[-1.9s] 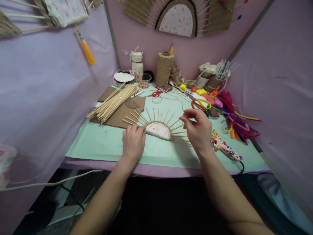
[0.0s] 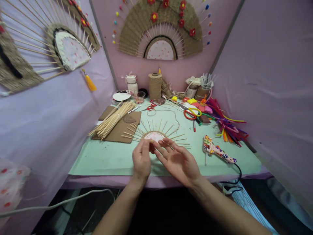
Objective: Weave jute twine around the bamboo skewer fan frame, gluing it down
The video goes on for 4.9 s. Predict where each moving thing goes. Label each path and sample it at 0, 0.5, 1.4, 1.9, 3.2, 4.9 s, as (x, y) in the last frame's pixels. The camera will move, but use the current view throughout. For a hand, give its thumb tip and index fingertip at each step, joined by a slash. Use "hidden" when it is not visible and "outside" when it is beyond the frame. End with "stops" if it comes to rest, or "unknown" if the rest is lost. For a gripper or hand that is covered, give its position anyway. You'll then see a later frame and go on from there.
bamboo skewer fan frame with dotted semicircle base: (155, 136) (156, 137) (157, 136) (151, 132) (128, 109) (151, 112)
left hand: (147, 140)/(153, 143) (150, 143)/(149, 128) (155, 142)/(157, 124) (114, 121)/(104, 113) (133, 112)/(129, 105) unknown

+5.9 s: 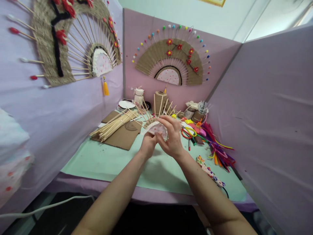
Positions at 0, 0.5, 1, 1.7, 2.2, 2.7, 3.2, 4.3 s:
bamboo skewer fan frame with dotted semicircle base: (156, 127) (150, 124) (154, 127) (158, 130) (159, 129) (159, 127) (160, 129) (157, 127)
left hand: (163, 131)/(160, 126) (153, 126)/(151, 123) (157, 128)/(156, 126) (163, 135)/(162, 130) (164, 135)/(164, 131) (162, 135)/(163, 130) (161, 131)/(159, 127) (160, 129)/(159, 126)
right hand: (158, 132)/(157, 121) (168, 139)/(169, 132) (165, 141)/(169, 129) (163, 139)/(168, 127) (159, 138)/(160, 128) (156, 136)/(156, 127) (177, 137)/(177, 129) (168, 139)/(170, 133)

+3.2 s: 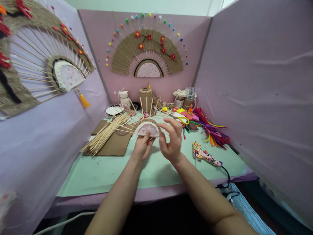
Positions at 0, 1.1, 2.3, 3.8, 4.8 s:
bamboo skewer fan frame with dotted semicircle base: (147, 128) (143, 127) (167, 129) (169, 138) (129, 121)
loose strand of jute twine: hidden hidden hidden (176, 140) (163, 131)
left hand: (149, 130)/(146, 126) (146, 129)/(146, 125) (162, 135)/(167, 125) (162, 142)/(173, 137) (128, 122)/(118, 118)
right hand: (161, 134)/(158, 125) (156, 136)/(157, 130) (172, 128)/(171, 128) (178, 125)/(176, 124) (145, 146)/(144, 150)

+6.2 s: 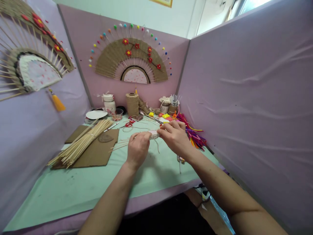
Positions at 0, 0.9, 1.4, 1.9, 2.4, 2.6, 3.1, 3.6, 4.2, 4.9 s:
bamboo skewer fan frame with dotted semicircle base: (153, 134) (139, 137) (139, 134) (135, 134) (132, 133) stops
colorful patterned hot glue gun: (181, 159) (181, 159) (181, 159) (186, 155) (188, 153) (179, 147) (158, 145) stops
loose strand of jute twine: (157, 145) hidden hidden (156, 141) (156, 139) (155, 139) hidden hidden hidden hidden
left hand: (147, 138)/(153, 133) (145, 137)/(147, 137) (145, 135)/(145, 135) (141, 134)/(142, 134) (135, 132)/(138, 132) stops
right hand: (158, 134)/(158, 132) (155, 144)/(152, 137) (153, 143)/(152, 144) (186, 156)/(187, 148) (187, 158)/(185, 152) (176, 155)/(174, 157) (156, 151)/(153, 149) (154, 150)/(151, 150) (154, 151)/(151, 152) (154, 150)/(153, 155)

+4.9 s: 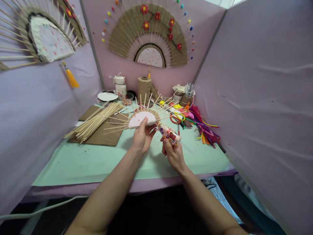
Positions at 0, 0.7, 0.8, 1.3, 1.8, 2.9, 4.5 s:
bamboo skewer fan frame with dotted semicircle base: (142, 118) (140, 118) (140, 118) (141, 119) (145, 120) (148, 121) (143, 118)
colorful patterned hot glue gun: (169, 134) (179, 130) (184, 131) (187, 142) hidden (184, 145) (190, 142)
left hand: (148, 117)/(150, 118) (147, 117)/(148, 119) (146, 117)/(147, 119) (147, 116)/(148, 119) (152, 119)/(152, 120) (158, 123)/(155, 121) (153, 119)/(151, 119)
right hand: (164, 139)/(161, 143) (175, 135)/(173, 135) (180, 136)/(180, 134) (188, 137)/(192, 128) (162, 127)/(160, 127) (163, 123)/(166, 121) (187, 146)/(188, 141)

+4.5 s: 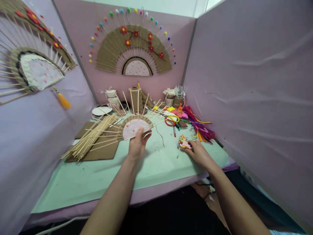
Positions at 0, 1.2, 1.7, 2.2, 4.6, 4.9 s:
bamboo skewer fan frame with dotted semicircle base: (135, 127) (121, 130) (125, 133) hidden (119, 126) (118, 131)
large scissors with red and yellow handles: (170, 119) (170, 118) (152, 143) (159, 142) (165, 119) (150, 136)
loose strand of jute twine: (159, 133) (154, 129) (154, 127) hidden (153, 127) (151, 125)
left hand: (144, 127)/(143, 127) (128, 125)/(128, 125) (134, 128)/(136, 125) unknown
right hand: (184, 147)/(186, 142) (170, 123)/(172, 121) (152, 152)/(155, 144) (161, 150)/(162, 141) (161, 126)/(167, 122) (147, 143)/(154, 136)

